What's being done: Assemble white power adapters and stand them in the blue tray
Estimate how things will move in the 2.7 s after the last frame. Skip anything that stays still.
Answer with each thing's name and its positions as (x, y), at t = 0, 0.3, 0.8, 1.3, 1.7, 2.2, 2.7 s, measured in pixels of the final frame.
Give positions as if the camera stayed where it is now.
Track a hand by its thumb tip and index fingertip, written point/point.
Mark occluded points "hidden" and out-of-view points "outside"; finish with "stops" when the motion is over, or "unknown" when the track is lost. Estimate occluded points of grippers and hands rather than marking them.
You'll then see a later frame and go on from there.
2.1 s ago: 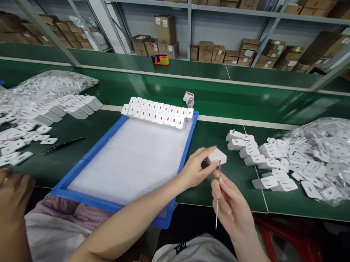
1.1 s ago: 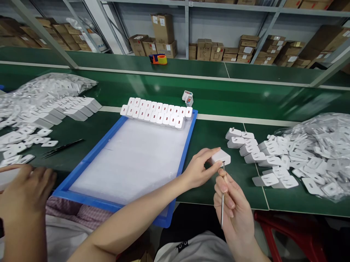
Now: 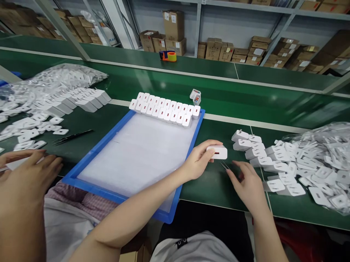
white power adapter: (217, 153) (214, 151) (208, 136) (191, 124) stops
left hand: (216, 147)/(223, 147) (213, 146)/(220, 145) (206, 138)/(202, 134) (191, 123)/(189, 127) (187, 122)/(188, 124) unknown
right hand: (229, 169)/(231, 164) (222, 150)/(219, 142) (219, 139)/(216, 137) (221, 143)/(218, 142) (218, 147)/(214, 147) (216, 147)/(213, 147) (215, 148)/(212, 148)

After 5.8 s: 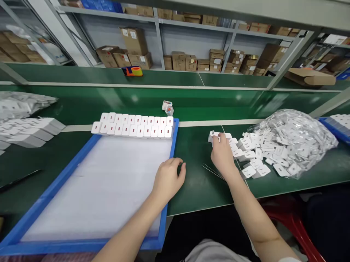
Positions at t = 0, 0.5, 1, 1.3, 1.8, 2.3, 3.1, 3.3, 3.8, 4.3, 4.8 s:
white power adapter: (219, 144) (217, 145) (201, 152) (204, 159) (199, 165) (193, 167) (193, 169) (196, 165) (194, 165) stops
left hand: (182, 164)/(183, 166) (185, 167)/(187, 169) (185, 161)/(190, 154) (191, 167)/(193, 154) (194, 172)/(196, 160) (190, 166)/(189, 162) (191, 171)/(193, 156) (190, 170)/(193, 153) (191, 171)/(194, 154) (187, 163)/(194, 157) (191, 167)/(190, 155)
right hand: (219, 148)/(214, 140) (215, 146)/(215, 143) (205, 150)/(209, 143) (212, 151)/(209, 146) (205, 154)/(201, 155) (195, 170)/(193, 160) (193, 172)/(192, 162) (195, 171)/(197, 160) (196, 170)/(192, 168) (195, 172)/(191, 170) (192, 170)/(191, 159)

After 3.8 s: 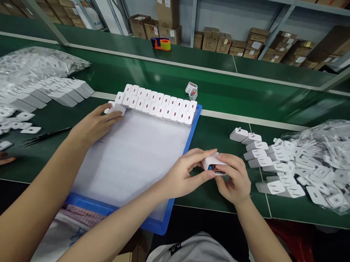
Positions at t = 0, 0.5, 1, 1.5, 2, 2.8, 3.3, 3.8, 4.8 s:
white power adapter: (214, 164) (212, 165) (212, 163) (206, 172) (204, 172) (203, 159) (207, 163) (210, 165) (207, 162)
white adapter end cap: hidden hidden hidden hidden hidden hidden hidden (247, 160) (207, 162)
left hand: (213, 171)/(219, 152) (210, 161)/(217, 154) (212, 166)/(212, 151) (216, 174)/(215, 168) (215, 176)/(215, 171) (209, 153)/(212, 155) (208, 156)/(212, 162) (208, 155)/(212, 162) (207, 153)/(210, 156)
right hand: (217, 171)/(215, 168) (214, 171)/(212, 170) (211, 169)/(216, 158) (207, 177)/(209, 163) (206, 178)/(208, 165) (345, 179)/(347, 171) (291, 159)/(297, 166) (261, 164)/(256, 155) (210, 158)/(203, 157)

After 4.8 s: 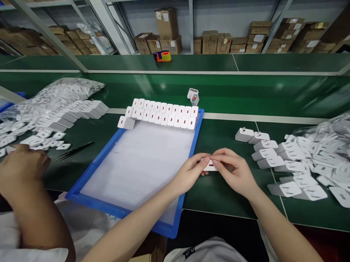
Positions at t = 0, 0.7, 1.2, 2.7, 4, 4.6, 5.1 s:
white power adapter: (211, 165) (210, 163) (209, 161) (209, 163) (209, 165) (199, 149) (190, 135)
white adapter end cap: (211, 165) (210, 164) (209, 163) (209, 162) (209, 164) (198, 147) (190, 135)
left hand: (210, 157)/(215, 159) (210, 157)/(214, 155) (205, 154)/(212, 153) (207, 154)/(202, 168) (205, 157)/(202, 164) (195, 148)/(195, 149) (189, 137)/(185, 140)
right hand: (214, 162)/(207, 161) (214, 160)/(216, 158) (213, 163)/(215, 154) (211, 158)/(215, 167) (210, 164)/(208, 166) (219, 153)/(212, 150) (216, 160)/(207, 160)

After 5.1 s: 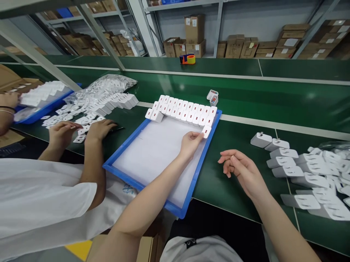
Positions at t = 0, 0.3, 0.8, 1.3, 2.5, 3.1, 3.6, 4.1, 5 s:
white power adapter: (287, 172) (287, 172) (287, 172) (287, 172) (276, 169) (232, 166) (237, 170) (237, 176) (228, 174)
left hand: (205, 133)/(201, 136) (205, 133)/(203, 136) (202, 133)/(202, 134) (203, 133)/(204, 133) (224, 158)/(228, 152) (230, 165)/(238, 159) (236, 180)/(243, 166) (235, 185)/(247, 171) (234, 182)/(242, 172)
right hand: (229, 155)/(220, 155) (231, 154)/(221, 156) (229, 154)/(221, 158) (228, 154)/(220, 159) (284, 175)/(290, 170) (241, 172)/(241, 159) (243, 179)/(241, 168) (241, 184)/(238, 177) (229, 180)/(230, 173)

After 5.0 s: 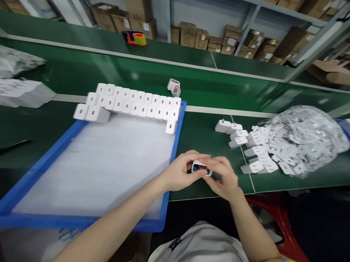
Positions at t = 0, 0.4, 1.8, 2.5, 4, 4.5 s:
white power adapter: (202, 167) (201, 153) (201, 163) (199, 164) (198, 152) (198, 154)
white adapter end cap: hidden hidden hidden (278, 145) (198, 155) (198, 156)
left hand: (209, 172)/(213, 160) (207, 154)/(204, 151) (200, 155)/(209, 155) (200, 154)/(210, 155) (196, 146)/(203, 147) (194, 148)/(201, 149)
right hand: (203, 172)/(204, 166) (277, 156)/(283, 147) (271, 145)/(273, 145) (273, 145)/(275, 144) (207, 155)/(205, 141) (202, 155)/(201, 146)

